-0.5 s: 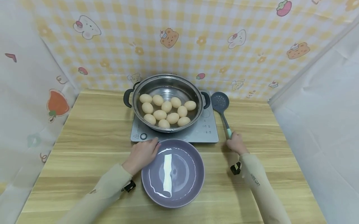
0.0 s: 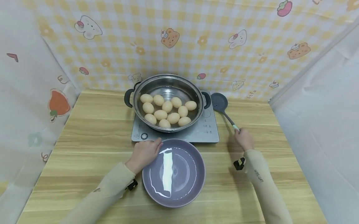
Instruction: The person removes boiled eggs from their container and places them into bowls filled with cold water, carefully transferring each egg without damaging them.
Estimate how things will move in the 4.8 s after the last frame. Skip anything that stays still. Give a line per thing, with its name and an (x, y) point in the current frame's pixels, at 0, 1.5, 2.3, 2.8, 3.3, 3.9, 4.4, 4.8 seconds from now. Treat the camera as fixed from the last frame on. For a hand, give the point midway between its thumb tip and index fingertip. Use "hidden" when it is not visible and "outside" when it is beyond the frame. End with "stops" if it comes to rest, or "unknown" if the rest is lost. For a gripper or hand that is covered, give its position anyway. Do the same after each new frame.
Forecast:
gray slotted spoon with mint handle: (226, 116) (198, 97) (196, 107) (197, 113) (198, 114) (200, 116) (203, 126) (202, 141)
beige egg: (177, 102) (177, 102) (177, 111) (178, 110) (174, 106) (177, 108) (179, 119) (175, 136)
right hand: (236, 133) (222, 114) (218, 120) (220, 127) (221, 130) (229, 134) (239, 147) (239, 162)

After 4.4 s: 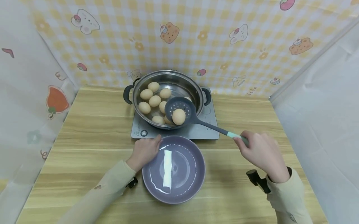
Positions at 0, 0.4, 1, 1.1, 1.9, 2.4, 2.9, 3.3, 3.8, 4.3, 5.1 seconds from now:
gray slotted spoon with mint handle: (204, 123) (202, 139) (201, 154) (200, 156) (198, 163) (197, 161) (200, 147) (193, 117) (181, 116) (183, 121) (185, 123)
beige egg: (179, 116) (175, 133) (173, 153) (172, 156) (171, 171) (170, 185) stops
right hand: (239, 145) (239, 160) (237, 173) (236, 174) (234, 177) (233, 174) (235, 162) (223, 139) (209, 134) (210, 137) (210, 140)

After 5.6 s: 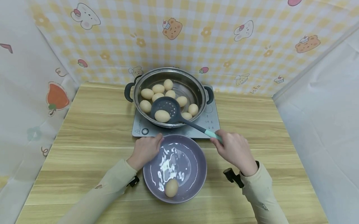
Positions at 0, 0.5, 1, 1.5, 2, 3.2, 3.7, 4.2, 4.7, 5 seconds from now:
gray slotted spoon with mint handle: (187, 123) (191, 122) (205, 133) (207, 146) (203, 158) (197, 164) (198, 162) (204, 153) (206, 125) (198, 107)
beige egg: (163, 116) (166, 115) (179, 127) (180, 146) (175, 163) (175, 170) (187, 168) stops
right hand: (213, 141) (221, 143) (237, 153) (242, 165) (235, 174) (231, 176) (231, 175) (239, 169) (238, 146) (225, 129)

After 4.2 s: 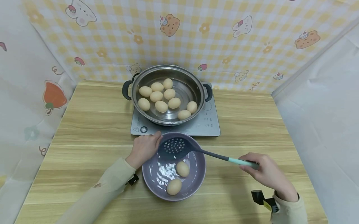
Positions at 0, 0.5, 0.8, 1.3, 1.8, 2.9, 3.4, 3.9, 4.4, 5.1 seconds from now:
gray slotted spoon with mint handle: (203, 151) (204, 123) (196, 105) (185, 104) (182, 113) (185, 119) (186, 120) (192, 118) (203, 125) (204, 148)
beige egg: (162, 106) (162, 106) (162, 106) (162, 106) (159, 116) (161, 115) (160, 114) (166, 112) (177, 119) (178, 151)
right hand: (238, 167) (237, 144) (224, 127) (213, 123) (211, 129) (212, 135) (210, 132) (219, 132) (237, 144) (241, 162)

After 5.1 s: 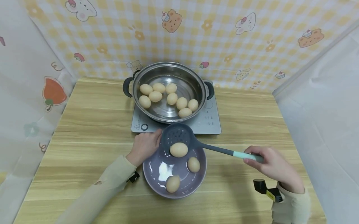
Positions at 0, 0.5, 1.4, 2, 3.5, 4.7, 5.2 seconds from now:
gray slotted spoon with mint handle: (206, 146) (203, 156) (197, 159) (197, 158) (208, 108) (208, 106) (205, 112)
beige egg: (179, 149) (177, 163) (174, 168) (179, 169) stops
right hand: (242, 161) (238, 167) (232, 167) (232, 166) (241, 130) (241, 121) (236, 123)

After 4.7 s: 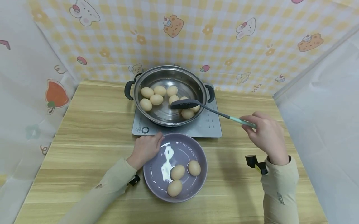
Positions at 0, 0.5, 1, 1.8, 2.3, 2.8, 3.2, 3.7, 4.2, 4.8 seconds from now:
gray slotted spoon with mint handle: (209, 110) (206, 115) (196, 116) (195, 119) (191, 120) (195, 118) (205, 122) (214, 145) (213, 156) (206, 159)
beige egg: (187, 113) (184, 116) (175, 118) (164, 116) (161, 110) (163, 106) (171, 109) (177, 135) (176, 151) (172, 164)
right hand: (241, 124) (237, 126) (226, 127) (223, 131) (219, 132) (224, 132) (236, 139) (250, 161) (251, 171) (241, 168)

